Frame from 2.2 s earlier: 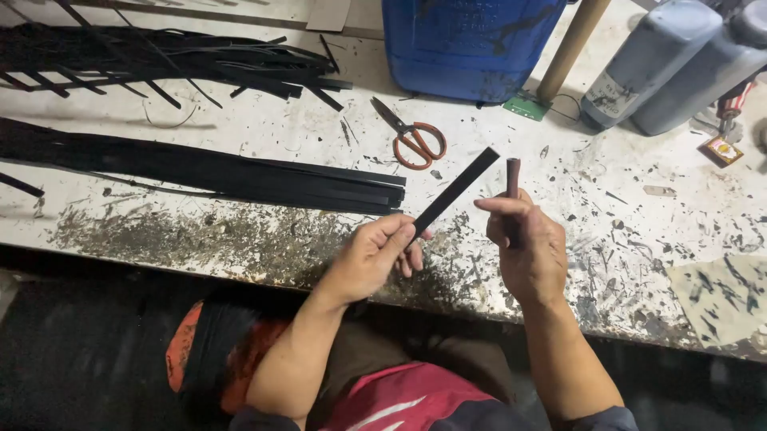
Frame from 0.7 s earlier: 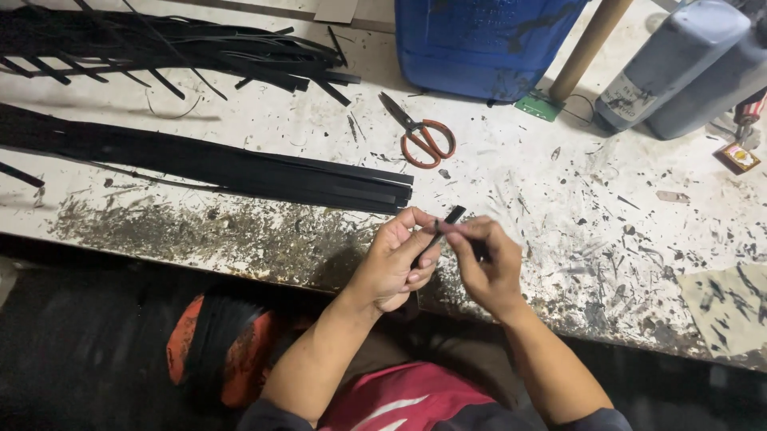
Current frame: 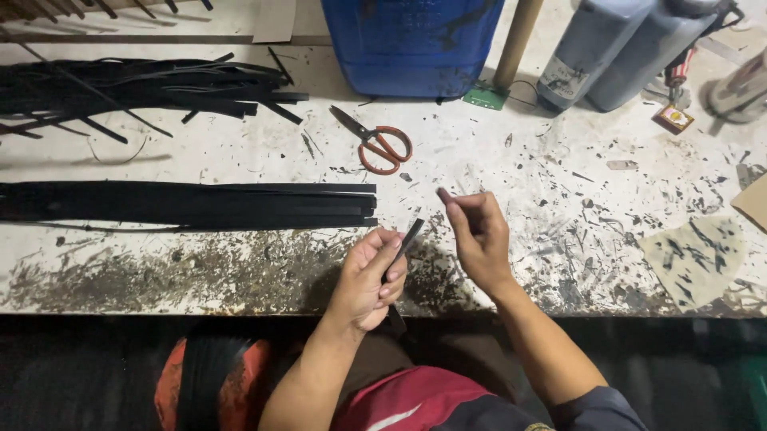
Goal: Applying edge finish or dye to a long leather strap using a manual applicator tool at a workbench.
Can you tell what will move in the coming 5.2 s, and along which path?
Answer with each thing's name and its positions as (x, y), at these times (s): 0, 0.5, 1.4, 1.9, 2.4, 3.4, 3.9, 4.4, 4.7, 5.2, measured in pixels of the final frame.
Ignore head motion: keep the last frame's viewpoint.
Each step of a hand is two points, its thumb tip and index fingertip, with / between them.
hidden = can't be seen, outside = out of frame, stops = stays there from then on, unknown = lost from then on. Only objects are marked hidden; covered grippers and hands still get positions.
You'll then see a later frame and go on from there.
long black leather strap: (401, 248) (414, 237) (411, 232) (406, 243) (421, 221) (423, 232) (428, 235) (438, 238) (437, 240) (453, 234)
reddish-brown applicator stick: (451, 204) (449, 192) (471, 201) (418, 238) (413, 229) (419, 225) (470, 194) (489, 191) (462, 224) (477, 212)
left hand: (398, 239)/(403, 240) (397, 251)/(404, 243) (390, 242)/(400, 235) (401, 243)/(409, 238) (403, 238)/(412, 238) (404, 258)/(408, 238) (386, 286)/(388, 261) (379, 289)/(389, 274) (404, 274)/(404, 269) (407, 278)/(405, 274)
right hand: (452, 208)/(452, 201) (443, 197)/(444, 183) (477, 210)/(465, 188) (431, 243)/(429, 204) (418, 234)/(405, 224) (423, 223)/(410, 221) (472, 194)/(464, 198) (490, 192)/(484, 197) (456, 230)/(448, 215) (479, 225)/(470, 205)

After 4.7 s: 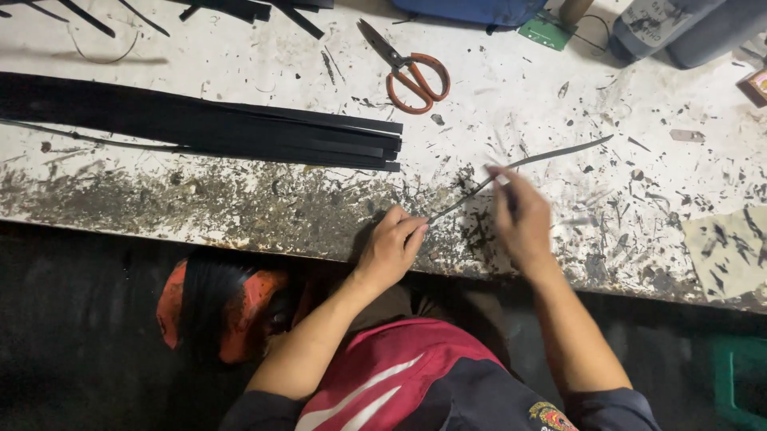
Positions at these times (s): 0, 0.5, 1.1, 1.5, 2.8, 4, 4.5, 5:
long black leather strap: (467, 196) (485, 191) (514, 162) (527, 167) (534, 175) (547, 148) (537, 150) (536, 147)
reddish-brown applicator stick: (501, 182) (516, 170) (464, 192) (488, 179) (450, 198) (486, 174) (429, 197) (407, 211)
left hand: (426, 228)/(425, 222) (427, 232)/(426, 228) (454, 222)/(452, 217) (412, 236)/(413, 230) (440, 229)/(442, 223) (413, 228)/(414, 223) (424, 223)/(423, 220) (390, 236)/(390, 232)
right hand: (493, 188)/(487, 170) (515, 184)/(509, 161) (464, 198)/(461, 186) (488, 185)/(482, 172) (455, 204)/(445, 193) (491, 183)/(480, 169) (436, 203)/(427, 195) (417, 216)/(409, 208)

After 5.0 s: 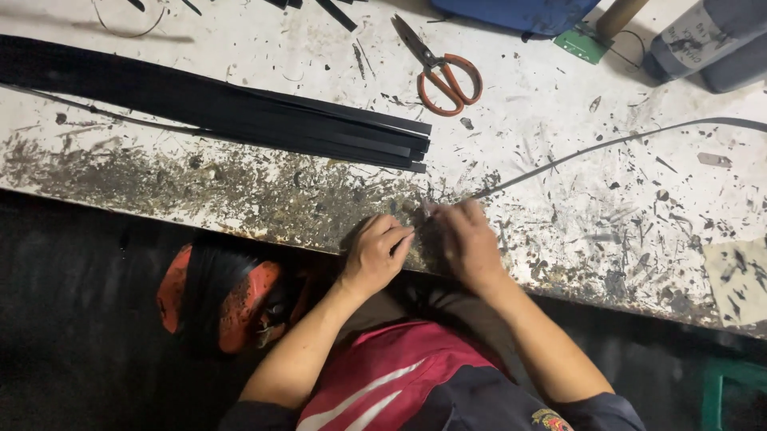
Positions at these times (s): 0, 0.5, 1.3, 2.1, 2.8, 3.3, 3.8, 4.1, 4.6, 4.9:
long black leather strap: (569, 157) (575, 149) (579, 137) (588, 130) (593, 121) (586, 128) (599, 124) (600, 120) (604, 123) (602, 137)
reddish-brown applicator stick: (431, 212) (439, 205) (450, 199) (427, 213) (456, 204) (441, 203) (438, 215) (441, 213) (474, 199) (439, 213)
left hand: (411, 236)/(411, 232) (413, 234)/(414, 233) (434, 228)/(438, 225) (422, 226)/(421, 226) (422, 228)/(422, 227) (429, 225)/(427, 223) stops
right hand: (441, 218)/(433, 210) (445, 214)/(435, 204) (458, 204)/(452, 199) (433, 221)/(428, 212) (455, 216)/(455, 200) (445, 208)/(446, 203) (439, 220)/(436, 210) (449, 215)/(445, 210) (478, 204)/(473, 204) (443, 218)/(441, 212)

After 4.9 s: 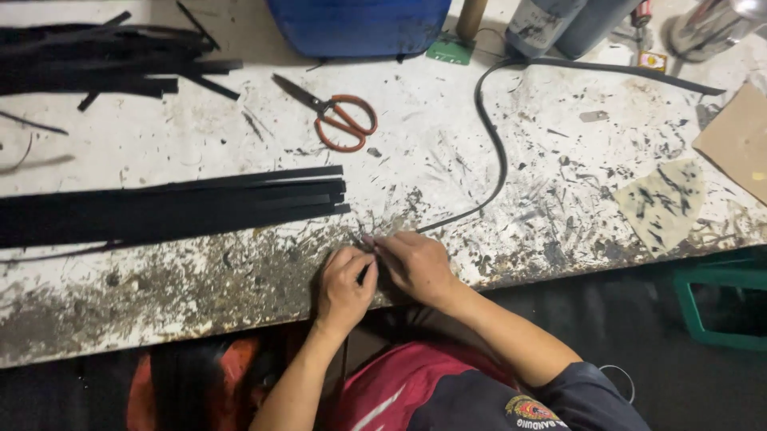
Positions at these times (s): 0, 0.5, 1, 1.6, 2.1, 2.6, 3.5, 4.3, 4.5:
long black leather strap: (491, 132) (493, 147) (496, 148) (517, 146) (523, 147) (524, 149) (526, 153) (516, 161) (512, 161)
reddish-brown applicator stick: (374, 245) (426, 216) (449, 209) (448, 209) (425, 220) (411, 228) (434, 217) (396, 243) (383, 249)
left hand: (374, 261)/(373, 260) (378, 259)/(375, 259) (374, 266)/(371, 266) (392, 256)/(388, 257) (379, 261)/(377, 260) (389, 254)/(387, 254) (369, 271)/(366, 270) (358, 280)/(351, 284) (358, 280)/(353, 282)
right hand: (379, 250)/(376, 245) (417, 220)/(418, 219) (443, 213)/(441, 214) (443, 214)/(442, 213) (420, 225)/(416, 226) (407, 234)/(403, 231) (430, 224)/(424, 221) (383, 255)/(377, 251) (372, 262)/(368, 259)

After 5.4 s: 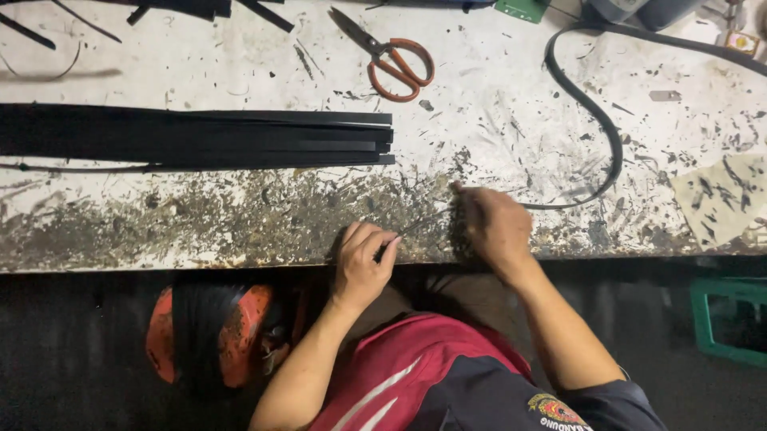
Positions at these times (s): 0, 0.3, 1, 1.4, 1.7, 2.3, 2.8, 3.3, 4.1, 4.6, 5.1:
long black leather strap: (609, 128) (588, 117) (550, 107) (538, 164) (422, 270) outside outside (170, 355) hidden hidden hidden
reddish-brown applicator stick: (461, 193) (522, 147) (614, 126) stops
left hand: (398, 238)/(393, 240) (381, 248)/(376, 247) (427, 278)/(425, 260) (422, 302)/(416, 269) (398, 343)/(382, 316) outside outside (199, 389)/(166, 382) (289, 275)/(247, 252) (299, 197)/(273, 170) (272, 186)/(243, 158)
right hand: (465, 198)/(463, 195) (524, 149)/(521, 140) (452, 263)/(479, 265) (443, 278)/(463, 269) (430, 319)/(431, 302) outside outside (225, 368)/(204, 358) (469, 186)/(464, 181) (402, 184)/(406, 139) (473, 123)/(481, 88)

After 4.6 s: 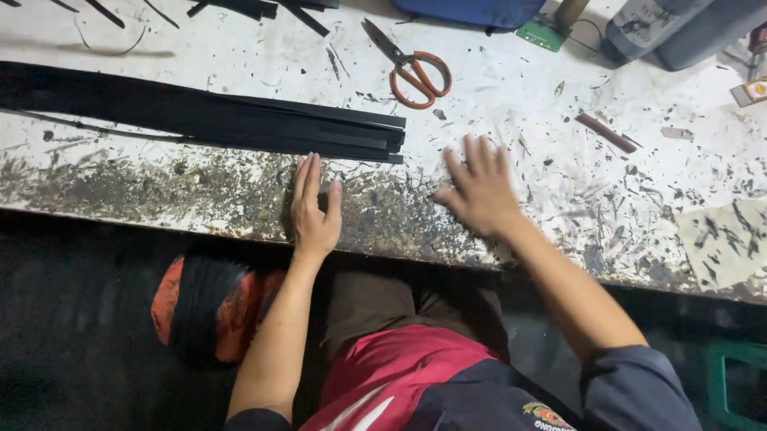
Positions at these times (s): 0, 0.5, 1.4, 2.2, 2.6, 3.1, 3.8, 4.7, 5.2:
long black leather strap: hidden hidden (190, 135) (183, 133) (202, 140) (200, 147) (200, 147) (240, 141) (285, 149)
left hand: (336, 182)/(319, 155) (315, 169)/(295, 140) (322, 175)/(312, 144) (321, 180)/(310, 151) (327, 178)/(317, 149) (341, 163)/(328, 137) (401, 208)/(408, 195) (363, 151)/(365, 149) (424, 198)/(451, 193)
right hand: (430, 189)/(443, 151) (508, 146)/(522, 116) (355, 305)/(346, 256) (372, 252)/(355, 245) (370, 276)/(359, 229) (533, 165)/(442, 140) (453, 173)/(443, 164) (407, 152)/(397, 138) (502, 182)/(497, 178)

